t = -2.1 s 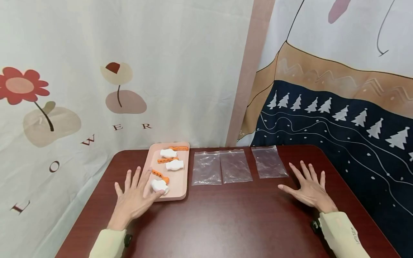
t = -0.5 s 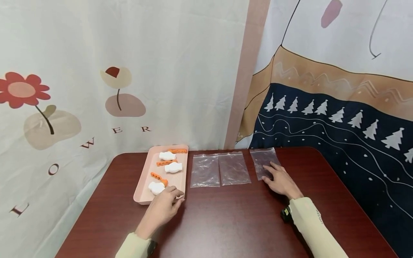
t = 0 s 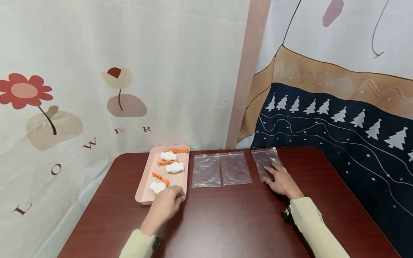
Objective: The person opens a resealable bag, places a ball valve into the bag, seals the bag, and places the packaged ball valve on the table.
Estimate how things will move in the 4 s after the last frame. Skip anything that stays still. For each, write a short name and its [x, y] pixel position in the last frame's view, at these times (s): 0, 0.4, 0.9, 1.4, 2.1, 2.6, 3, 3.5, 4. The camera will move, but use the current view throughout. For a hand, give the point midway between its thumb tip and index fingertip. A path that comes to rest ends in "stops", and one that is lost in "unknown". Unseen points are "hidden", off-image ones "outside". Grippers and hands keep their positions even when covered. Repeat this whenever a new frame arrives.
clear resealable plastic bag: [268, 164] [269, 167] [270, 172] [270, 174] [269, 176] [272, 176] [271, 176] stops
right hand: [260, 173] [261, 177] [262, 182] [262, 186] [264, 173] [270, 155] [275, 152] [271, 161] [270, 165]

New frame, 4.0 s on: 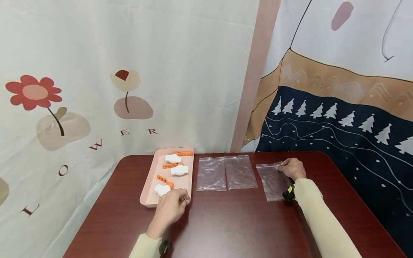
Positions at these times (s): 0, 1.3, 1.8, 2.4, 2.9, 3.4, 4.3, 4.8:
clear resealable plastic bag: [275, 181] [281, 176] [275, 173] [264, 175] [251, 183] [246, 185] [244, 190] [233, 188]
left hand: [180, 203] [181, 203] [181, 203] [195, 188] [213, 177] [224, 170] [228, 179] [228, 186]
right hand: [275, 168] [283, 156] [276, 153] [264, 154] [249, 162] [243, 165] [235, 168] [237, 168]

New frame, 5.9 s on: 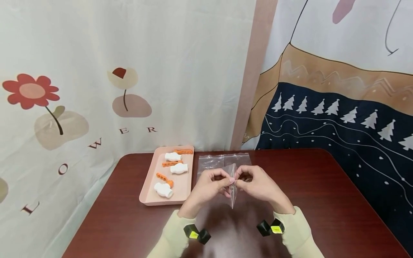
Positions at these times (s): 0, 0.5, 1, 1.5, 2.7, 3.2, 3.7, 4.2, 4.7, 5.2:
clear resealable plastic bag: [232, 187] [230, 185] [229, 183] [233, 184] [231, 186] [232, 189] [230, 185] [234, 182] [236, 181] [237, 181]
left hand: [229, 182] [225, 179] [222, 179] [214, 181] [213, 184] [207, 185] [208, 181] [206, 178] [188, 177] [171, 186]
right hand: [229, 183] [225, 182] [225, 179] [233, 179] [230, 181] [231, 181] [230, 175] [231, 171] [233, 169] [235, 169]

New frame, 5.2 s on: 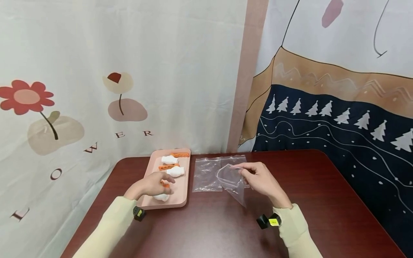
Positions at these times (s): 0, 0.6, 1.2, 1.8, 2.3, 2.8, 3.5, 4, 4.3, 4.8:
white ball valve with orange handle: [162, 193] [164, 193] [164, 193] [166, 192] [169, 186] [178, 178] [194, 171] [206, 164] [214, 164] [221, 167]
left hand: [167, 189] [162, 198] [159, 199] [159, 198] [165, 190] [174, 179] [189, 167] [201, 159] [208, 158] [215, 164]

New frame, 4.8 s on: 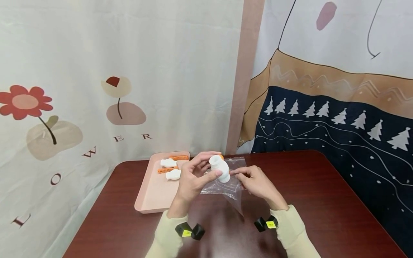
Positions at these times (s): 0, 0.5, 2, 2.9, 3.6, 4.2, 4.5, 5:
clear resealable plastic bag: [232, 188] [231, 188] [231, 188] [230, 188] [227, 193] [220, 190] [217, 189] [222, 196]
white ball valve with orange handle: [219, 168] [224, 172] [228, 179] [229, 187] [228, 195] [218, 195] [214, 192] [228, 198]
left hand: [214, 165] [219, 171] [226, 182] [224, 188] [218, 182] [207, 175] [204, 174] [200, 189]
right hand: [228, 177] [226, 177] [229, 176] [227, 174] [222, 180] [225, 188] [222, 196] [229, 190]

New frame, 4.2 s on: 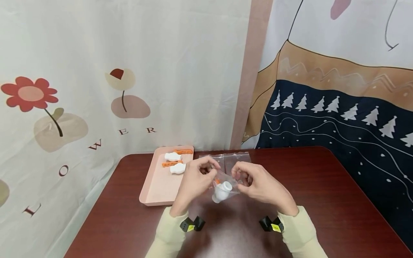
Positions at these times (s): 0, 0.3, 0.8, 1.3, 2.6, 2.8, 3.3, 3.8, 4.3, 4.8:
white ball valve with orange handle: [222, 191] [218, 188] [232, 194] [236, 191] [238, 183] [238, 184] [229, 181] [231, 188] stops
left hand: [211, 171] [209, 170] [204, 185] [208, 185] [211, 172] [211, 172] [213, 165] [222, 171] stops
right hand: [230, 184] [227, 192] [233, 187] [238, 180] [239, 171] [239, 171] [240, 172] [226, 174] stops

